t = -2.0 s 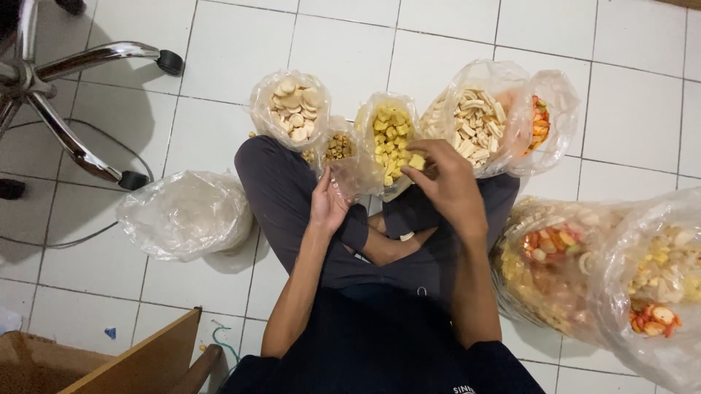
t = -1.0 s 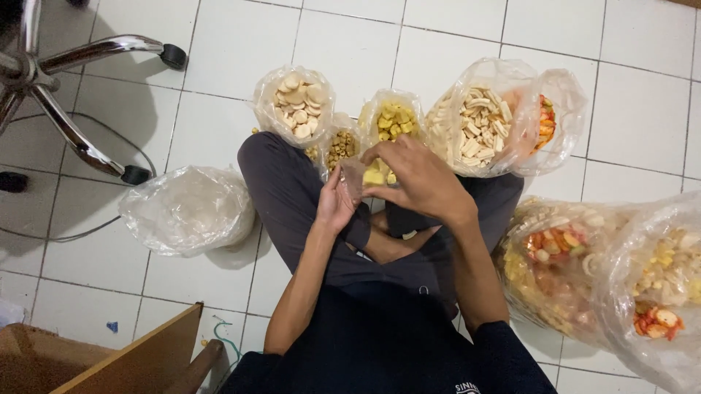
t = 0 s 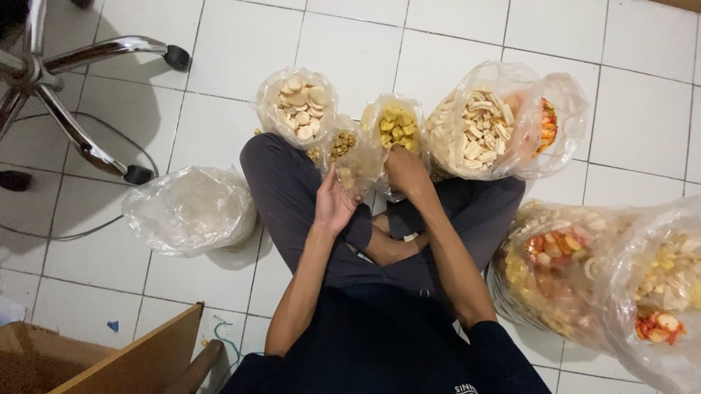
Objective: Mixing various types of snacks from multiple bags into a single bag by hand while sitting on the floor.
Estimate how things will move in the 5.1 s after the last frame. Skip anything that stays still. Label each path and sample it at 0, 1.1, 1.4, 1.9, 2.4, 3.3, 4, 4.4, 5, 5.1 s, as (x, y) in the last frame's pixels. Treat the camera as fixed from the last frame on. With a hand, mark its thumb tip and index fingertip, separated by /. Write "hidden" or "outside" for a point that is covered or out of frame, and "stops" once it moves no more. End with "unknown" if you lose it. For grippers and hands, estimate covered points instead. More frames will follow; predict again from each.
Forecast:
small clear plastic bag: (350, 176) (352, 176) (352, 176) (356, 178) (366, 179) (363, 179) (362, 183) (357, 183) stops
yellow snack pieces: hidden (406, 140) (375, 157) (383, 166) (392, 170) hidden hidden hidden hidden hidden
left hand: (331, 161)/(341, 172) (333, 161)/(347, 168) (333, 160)/(345, 169) (336, 166)/(354, 170) (340, 170)/(356, 167) (338, 165)/(353, 164) (335, 170)/(359, 169) (328, 166)/(352, 167) stops
right hand: (391, 166)/(384, 161) (401, 148)/(406, 125) (376, 162)/(374, 148) (371, 170)/(374, 161) (373, 203)/(377, 186) (392, 186)/(390, 180) (390, 198)/(396, 201) (369, 191)/(370, 188) (370, 189)/(368, 183) (375, 185)/(375, 177)

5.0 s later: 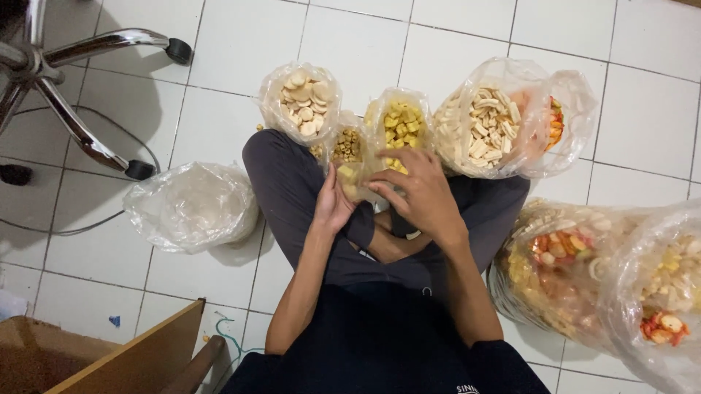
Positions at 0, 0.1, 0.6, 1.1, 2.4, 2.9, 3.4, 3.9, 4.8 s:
right hand: (373, 186)/(370, 180) (378, 182)/(378, 173) (403, 155)/(394, 142) (396, 170)/(390, 159) (382, 186)/(368, 170) (374, 176)/(367, 151) (394, 167)/(386, 158) (399, 167)/(389, 152) (389, 177)/(381, 153)

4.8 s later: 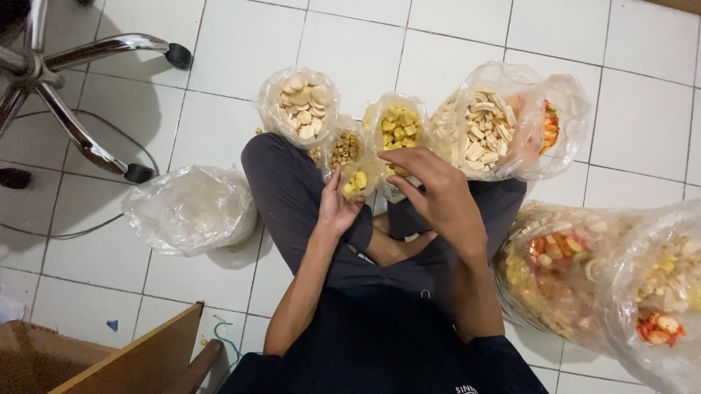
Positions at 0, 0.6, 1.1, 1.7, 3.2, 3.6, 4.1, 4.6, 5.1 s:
right hand: (387, 180)/(379, 156) (376, 203)/(372, 179) (385, 205)/(373, 195) (399, 151)/(397, 151) (379, 201)/(379, 183) (377, 210)/(368, 189) (382, 209)/(373, 197) (379, 207)/(372, 191) (383, 207)/(381, 202)

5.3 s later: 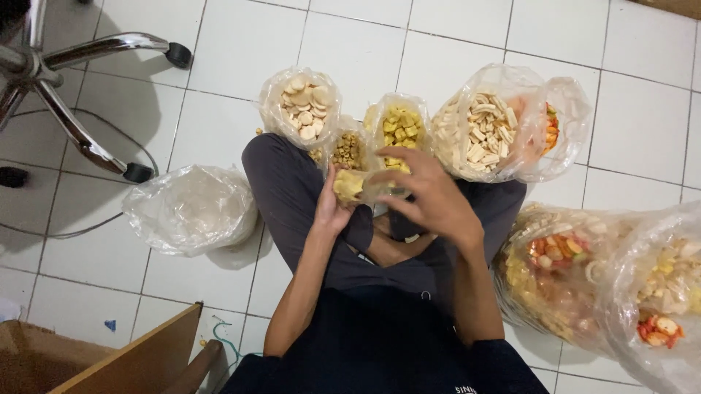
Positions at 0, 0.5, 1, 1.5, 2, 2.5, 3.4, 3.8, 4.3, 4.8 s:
right hand: (376, 199)/(375, 183) (398, 166)/(396, 161) (401, 169)/(402, 166) (403, 170)/(400, 164) (404, 171)/(401, 166) (404, 173)/(413, 153) (384, 206)/(379, 185) (379, 198)/(373, 182) (383, 179)/(382, 164) (391, 177)/(385, 167)

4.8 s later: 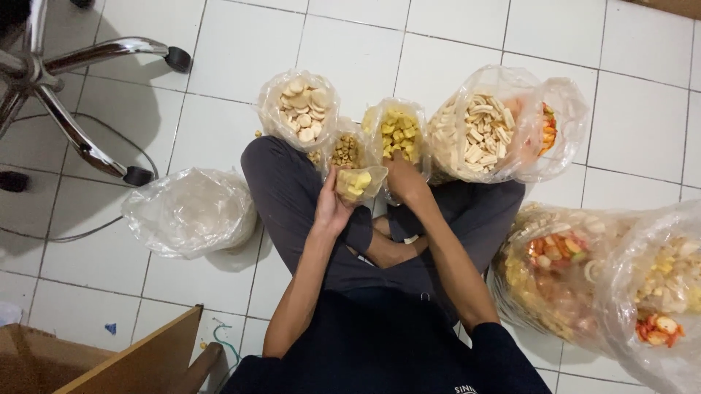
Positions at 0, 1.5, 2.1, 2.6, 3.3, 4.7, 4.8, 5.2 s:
left hand: (331, 164)/(348, 167) (339, 168)/(353, 171) (340, 169)/(354, 173) (345, 169)/(358, 172) (343, 161)/(354, 168) (336, 160)/(348, 168) stops
right hand: (392, 178)/(385, 168) (369, 190)/(371, 178) (367, 193)/(370, 178) (371, 213)/(371, 192) (386, 187)/(385, 166) (381, 161)/(378, 150) (383, 159)/(379, 151) (385, 167)/(380, 148)

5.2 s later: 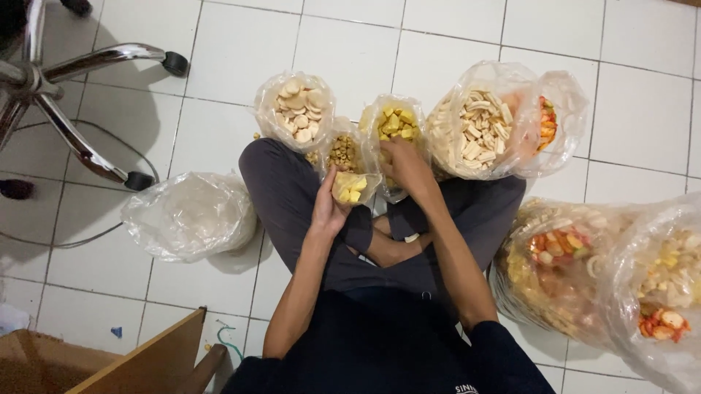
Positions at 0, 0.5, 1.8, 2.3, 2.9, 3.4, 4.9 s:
small clear plastic bag: (354, 188) (359, 189) (359, 190) (355, 192) (361, 193) (365, 192) (369, 187)
right hand: (384, 168)/(378, 149) (382, 195)/(375, 171) (373, 214)/(371, 200) (376, 210)/(362, 185) (380, 200)/(376, 178) (387, 206)/(379, 196) (387, 184)/(395, 182)

